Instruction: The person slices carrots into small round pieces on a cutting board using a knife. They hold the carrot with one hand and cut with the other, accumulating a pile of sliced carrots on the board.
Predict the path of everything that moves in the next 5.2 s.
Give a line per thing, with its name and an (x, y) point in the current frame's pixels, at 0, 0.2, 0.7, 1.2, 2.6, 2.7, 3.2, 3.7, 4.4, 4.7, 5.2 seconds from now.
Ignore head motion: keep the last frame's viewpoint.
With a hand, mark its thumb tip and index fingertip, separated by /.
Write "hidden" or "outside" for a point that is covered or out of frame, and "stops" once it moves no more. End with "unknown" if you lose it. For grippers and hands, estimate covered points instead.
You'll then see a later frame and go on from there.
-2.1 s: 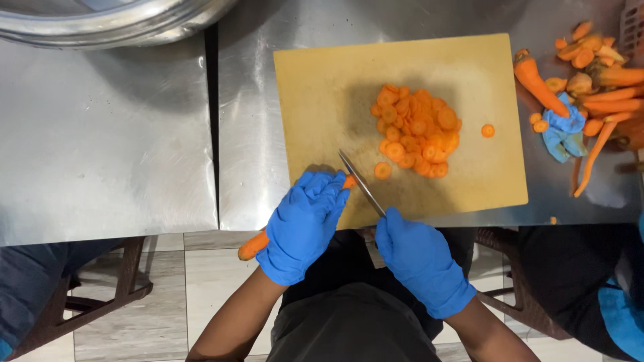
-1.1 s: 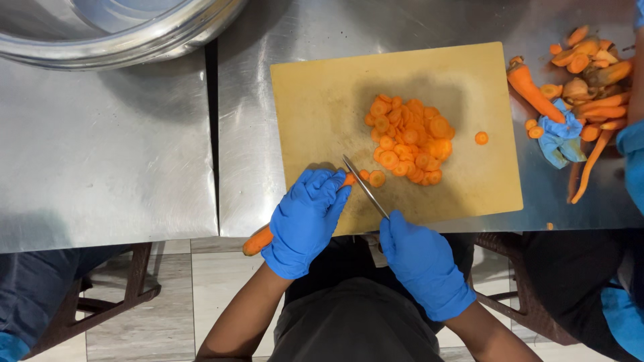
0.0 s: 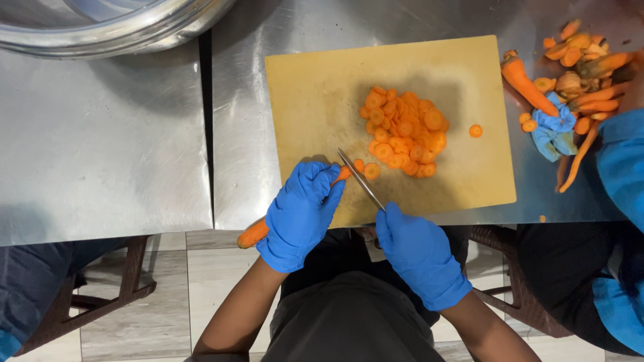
right hand: (381, 220)/(392, 223) (380, 222)/(391, 225) (381, 222)/(391, 223) (376, 214)/(388, 216) (376, 218)/(387, 220) (376, 217)/(387, 218) (382, 215)/(394, 218) (377, 218)/(388, 221) (377, 215)/(390, 219) (376, 216)/(388, 219) (370, 215)/(383, 211)

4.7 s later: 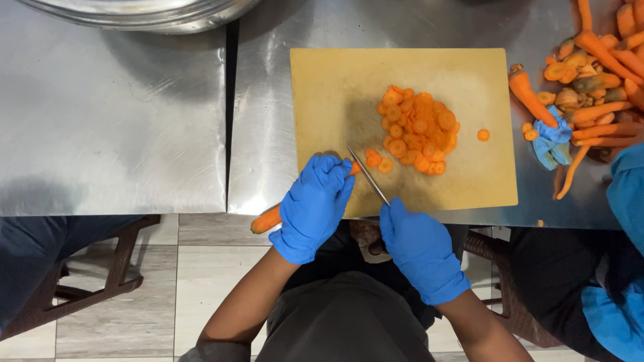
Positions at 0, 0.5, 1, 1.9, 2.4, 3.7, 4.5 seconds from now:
kitchen knife: (373, 184) (369, 178) (373, 184) (375, 183) (363, 172) (377, 183) (364, 174)
right hand: (385, 214)/(396, 217) (380, 212)/(392, 210) (384, 214)/(395, 218) (387, 215)/(397, 216) (377, 203)/(386, 205) (388, 209)/(398, 212) (379, 205)/(389, 202)

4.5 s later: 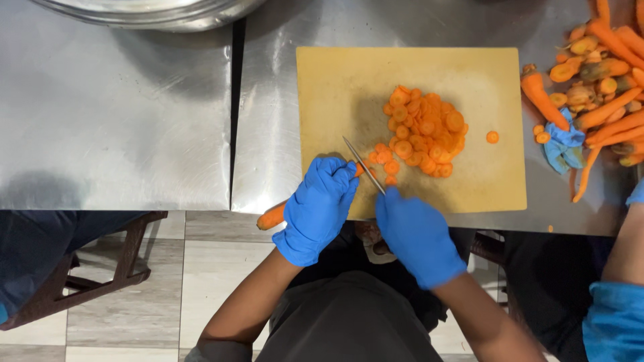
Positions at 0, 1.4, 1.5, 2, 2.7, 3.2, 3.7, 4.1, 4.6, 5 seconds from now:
kitchen knife: (369, 174) (380, 184) (378, 184) (375, 183) (382, 182) (376, 176) (382, 183) (376, 182) (389, 183) (378, 189)
right hand: (383, 205)/(394, 203) (392, 212)/(404, 217) (390, 213)/(402, 217) (387, 214)/(396, 214) (393, 209)/(404, 212) (386, 204)/(397, 209) (394, 212)/(405, 215) (386, 207)/(399, 212) (399, 215)/(410, 216) (390, 216)/(401, 220)

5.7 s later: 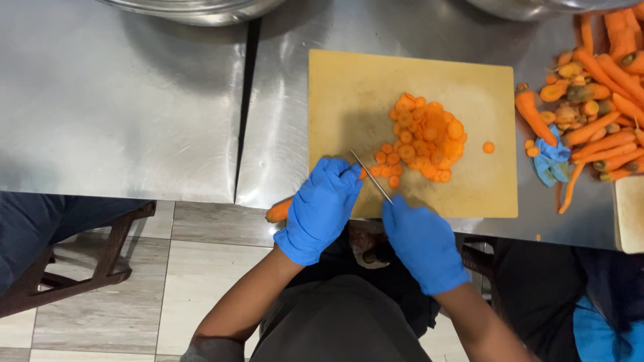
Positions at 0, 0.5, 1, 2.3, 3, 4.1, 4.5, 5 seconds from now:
kitchen knife: (376, 184) (382, 189) (371, 177) (384, 187) (367, 171) (363, 171) (378, 184) (376, 178)
right hand: (387, 207)/(399, 211) (391, 215)/(402, 220) (381, 202)/(393, 207) (394, 213)/(405, 218) (377, 196)/(388, 201) (375, 196)/(387, 199) (389, 210)/(400, 211) (382, 204)/(393, 209)

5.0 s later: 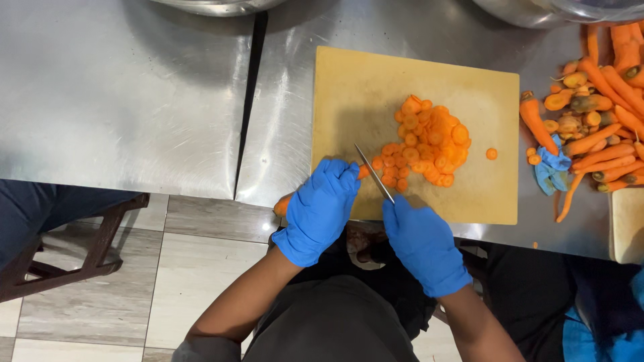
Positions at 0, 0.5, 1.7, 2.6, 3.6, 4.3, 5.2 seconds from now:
kitchen knife: (379, 181) (382, 186) (382, 187) (382, 187) (379, 188) (398, 173) (365, 172)
right hand: (385, 207)/(396, 213) (392, 212)/(402, 215) (389, 211)/(400, 218) (390, 212)/(401, 219) (388, 214)/(399, 216) (401, 201)/(411, 206) (380, 201)/(390, 204)

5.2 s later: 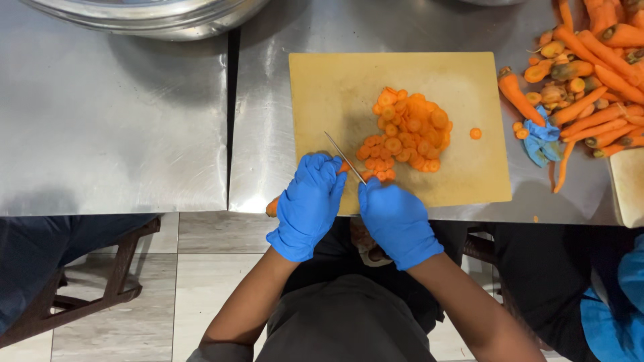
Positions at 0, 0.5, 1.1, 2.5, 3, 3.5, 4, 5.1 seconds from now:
kitchen knife: (351, 166) (368, 179) hidden (361, 176) (357, 175) (358, 179) stops
peeled carrot: (308, 188) (311, 185) (322, 179) (313, 179) stops
left hand: (343, 176)/(339, 157) (342, 178)/(339, 158) (342, 179)/(342, 164) (335, 175)/(330, 157) (334, 174)/(327, 157) (332, 174)/(326, 162) (333, 175)/(327, 164) (331, 176)/(327, 156)
right hand: (369, 192)/(379, 194) (377, 202)/(388, 202) (374, 200)/(379, 200) (372, 202)/(383, 204) (368, 203)/(380, 209) (371, 199)/(381, 206) (372, 203)/(383, 210) (375, 201)/(385, 204)

